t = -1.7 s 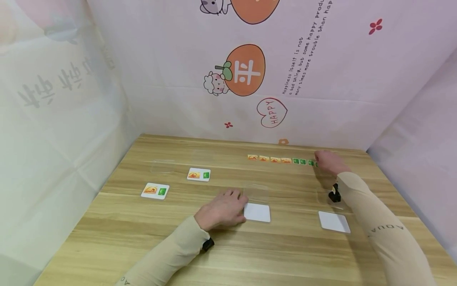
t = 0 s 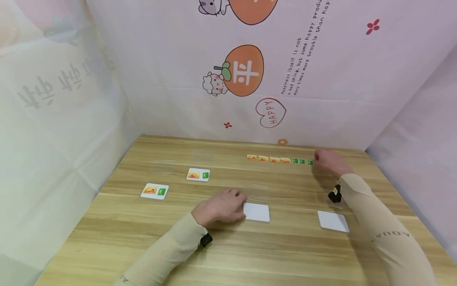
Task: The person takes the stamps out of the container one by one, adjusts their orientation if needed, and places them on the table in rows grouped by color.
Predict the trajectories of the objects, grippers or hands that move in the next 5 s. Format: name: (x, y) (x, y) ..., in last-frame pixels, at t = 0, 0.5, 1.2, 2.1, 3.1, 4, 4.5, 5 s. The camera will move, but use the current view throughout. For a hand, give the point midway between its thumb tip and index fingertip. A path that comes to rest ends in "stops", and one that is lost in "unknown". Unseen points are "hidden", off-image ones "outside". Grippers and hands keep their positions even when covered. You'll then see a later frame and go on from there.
left hand: (250, 208) (251, 206) (242, 198) (216, 184) (200, 174) stops
right hand: (320, 163) (315, 160) (304, 158) (275, 160) (243, 168) (224, 170) (215, 172) (208, 171)

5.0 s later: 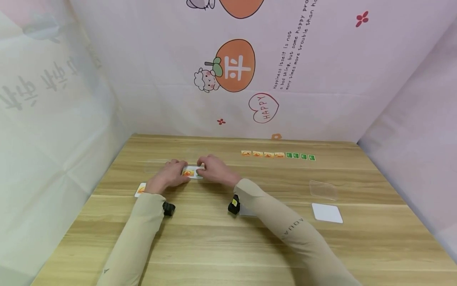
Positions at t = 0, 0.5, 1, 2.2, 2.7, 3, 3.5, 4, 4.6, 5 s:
orange postage stamp: (188, 172) (188, 172) (188, 172) (187, 173) (188, 171) (193, 167) (199, 163) (202, 162) (208, 160) (212, 159)
right hand: (202, 169) (197, 172) (196, 173) (198, 170) (199, 168) (203, 165) (211, 161) (213, 161) (218, 159) (222, 158)

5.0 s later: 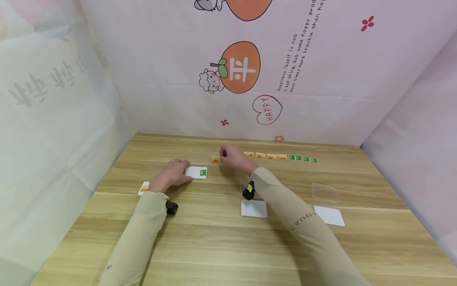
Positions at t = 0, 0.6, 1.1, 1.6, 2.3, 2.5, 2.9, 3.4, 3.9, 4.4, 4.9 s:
orange postage stamp: (216, 160) (222, 159) (227, 157) (231, 155) (235, 154) stops
right hand: (225, 158) (233, 157) (238, 156) (241, 153) (245, 151) stops

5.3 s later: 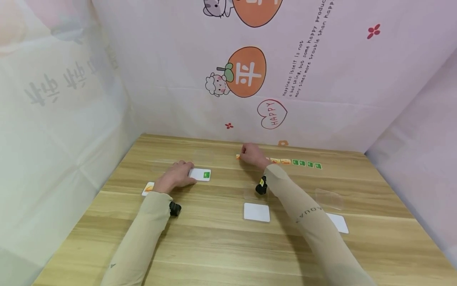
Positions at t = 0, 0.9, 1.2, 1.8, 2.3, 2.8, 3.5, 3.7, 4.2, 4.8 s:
right hand: (246, 156) (235, 159) (232, 160) (225, 165) (220, 167) (214, 170) stops

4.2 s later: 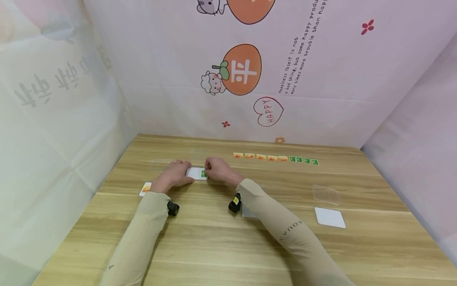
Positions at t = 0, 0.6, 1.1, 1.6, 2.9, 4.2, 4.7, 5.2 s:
green postage stamp: (204, 173) (205, 172) (209, 172) (213, 170) (233, 167) (255, 166) (264, 165) (277, 162)
right hand: (210, 171) (212, 170) (214, 169) (219, 168) (239, 165) (262, 164) (271, 163) (283, 160)

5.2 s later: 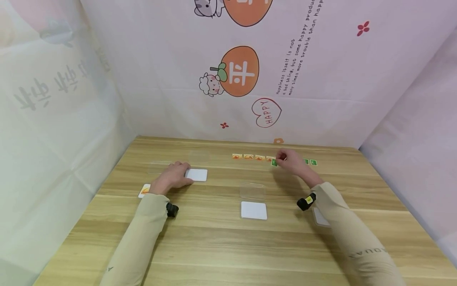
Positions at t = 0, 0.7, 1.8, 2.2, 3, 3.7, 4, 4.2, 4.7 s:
green postage stamp: (275, 163) (286, 161) (301, 160) (307, 160) (316, 161) (321, 163) stops
right hand: (281, 160) (291, 159) (306, 156) (312, 155) (323, 156) (328, 159) stops

